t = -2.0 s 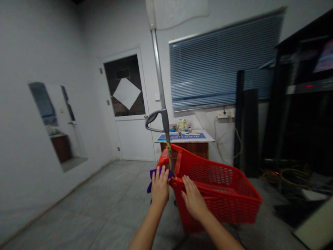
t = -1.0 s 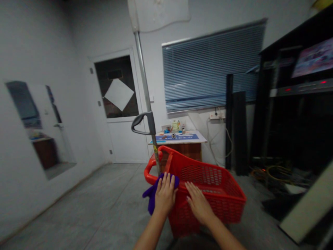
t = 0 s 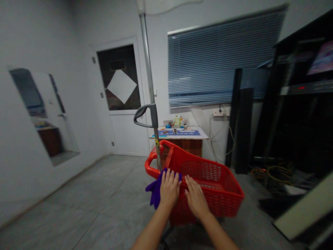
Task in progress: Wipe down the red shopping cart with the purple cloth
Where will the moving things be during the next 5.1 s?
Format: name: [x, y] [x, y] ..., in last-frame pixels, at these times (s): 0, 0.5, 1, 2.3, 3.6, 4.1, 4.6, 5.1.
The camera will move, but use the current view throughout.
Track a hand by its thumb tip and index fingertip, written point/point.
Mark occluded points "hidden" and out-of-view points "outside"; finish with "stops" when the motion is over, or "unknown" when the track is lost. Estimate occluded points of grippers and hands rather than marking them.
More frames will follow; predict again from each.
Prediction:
red shopping cart: [191, 182] [190, 182] [190, 182] [188, 181] [186, 182] stops
left hand: [179, 181]/[179, 174] [176, 180]/[177, 174] [174, 179]/[176, 172] [171, 177]/[172, 172] [179, 181]/[180, 177] [182, 183]/[182, 178] [179, 182]/[180, 178] [178, 182]/[179, 178]
right hand: [187, 190]/[185, 177] [185, 191]/[184, 178] [184, 191]/[183, 178] [189, 193]/[187, 181] [185, 194]/[186, 181] [192, 196]/[192, 183] [191, 197]/[191, 183] [189, 198]/[189, 184]

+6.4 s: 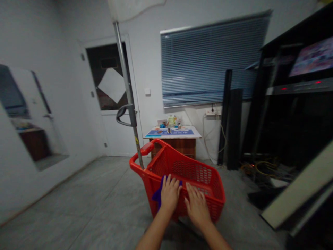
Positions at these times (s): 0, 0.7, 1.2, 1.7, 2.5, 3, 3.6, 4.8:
purple cloth: [162, 190] [164, 189] [163, 190] [166, 191] [164, 190] [165, 190] [162, 191] [168, 186]

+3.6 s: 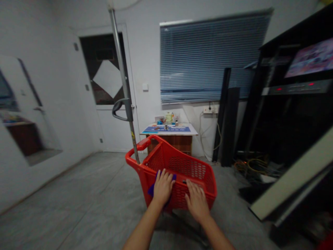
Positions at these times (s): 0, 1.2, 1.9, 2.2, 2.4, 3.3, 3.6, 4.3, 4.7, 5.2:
purple cloth: [157, 186] [163, 181] [169, 185] [166, 186] [170, 187] [168, 186] [169, 187] [166, 187] [172, 187] [171, 187]
left hand: [174, 180]/[174, 175] [177, 180]/[179, 174] [183, 183]/[183, 177] [181, 182]/[181, 177] [185, 185]/[185, 179] [184, 184]/[184, 179] [185, 185]/[185, 179] [181, 183]/[181, 178] [187, 186]/[187, 180] [186, 187]/[187, 180]

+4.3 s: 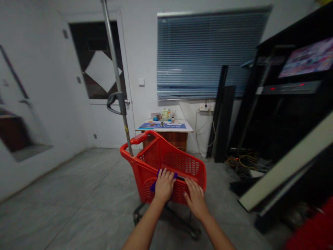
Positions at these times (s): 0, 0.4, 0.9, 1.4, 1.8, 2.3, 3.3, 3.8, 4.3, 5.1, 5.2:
purple cloth: [160, 182] [166, 183] [165, 183] [164, 183] [161, 181] [163, 183] [167, 186] [162, 182] [164, 183] [165, 184] [165, 186]
left hand: [175, 178]/[175, 173] [180, 181]/[181, 175] [179, 182]/[180, 175] [178, 181]/[179, 175] [174, 179]/[175, 175] [176, 181]/[177, 175] [179, 184]/[180, 178] [175, 180]/[176, 175] [172, 182]/[174, 176] stops
right hand: [186, 191]/[185, 179] [185, 192]/[185, 180] [184, 191]/[184, 179] [187, 196]/[188, 183] [185, 197]/[185, 183] [186, 197]/[187, 183] [184, 197]/[185, 184] [187, 198]/[189, 184] [178, 198]/[181, 184] [172, 197]/[179, 182] [174, 198]/[179, 183]

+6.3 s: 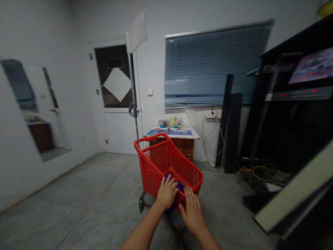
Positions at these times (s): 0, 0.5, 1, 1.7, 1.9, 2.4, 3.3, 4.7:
purple cloth: [171, 191] [169, 193] [169, 191] [170, 188] [170, 193] [170, 193] [172, 191] [163, 184]
left hand: [177, 188]/[179, 182] [176, 186]/[177, 181] [177, 187]/[179, 181] [178, 191]/[182, 185] [178, 188]/[181, 184] [177, 186]/[178, 180] [178, 187]/[180, 183] [172, 180]/[172, 176]
right hand: [181, 202]/[184, 189] [181, 203]/[183, 189] [183, 205]/[184, 190] [181, 205]/[185, 189] [183, 205]/[185, 189] [181, 203]/[184, 188] [180, 202]/[184, 187] [182, 192]/[182, 181]

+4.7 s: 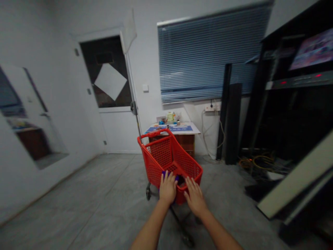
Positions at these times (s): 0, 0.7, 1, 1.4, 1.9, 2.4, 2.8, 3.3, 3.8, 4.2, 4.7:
red shopping cart: [169, 165] [167, 166] [166, 166] [164, 166] stops
purple cloth: [166, 184] [168, 193] [161, 189] [163, 193] [156, 194] [155, 189] [154, 194] [154, 193] [152, 193] [154, 191] [154, 191]
left hand: [175, 179]/[175, 175] [175, 185]/[176, 182] [170, 183]/[171, 180] [168, 188]/[169, 182] [161, 185]/[162, 180] [160, 188]/[162, 183] [164, 188]/[165, 183] [166, 185]/[168, 181] [163, 185]/[165, 181] [161, 188]/[163, 183] [162, 188]/[164, 184]
right hand: [186, 191]/[186, 179] [181, 192]/[181, 180] [180, 192]/[179, 179] [178, 193]/[175, 180] [173, 194]/[170, 181] [177, 190]/[174, 179] stops

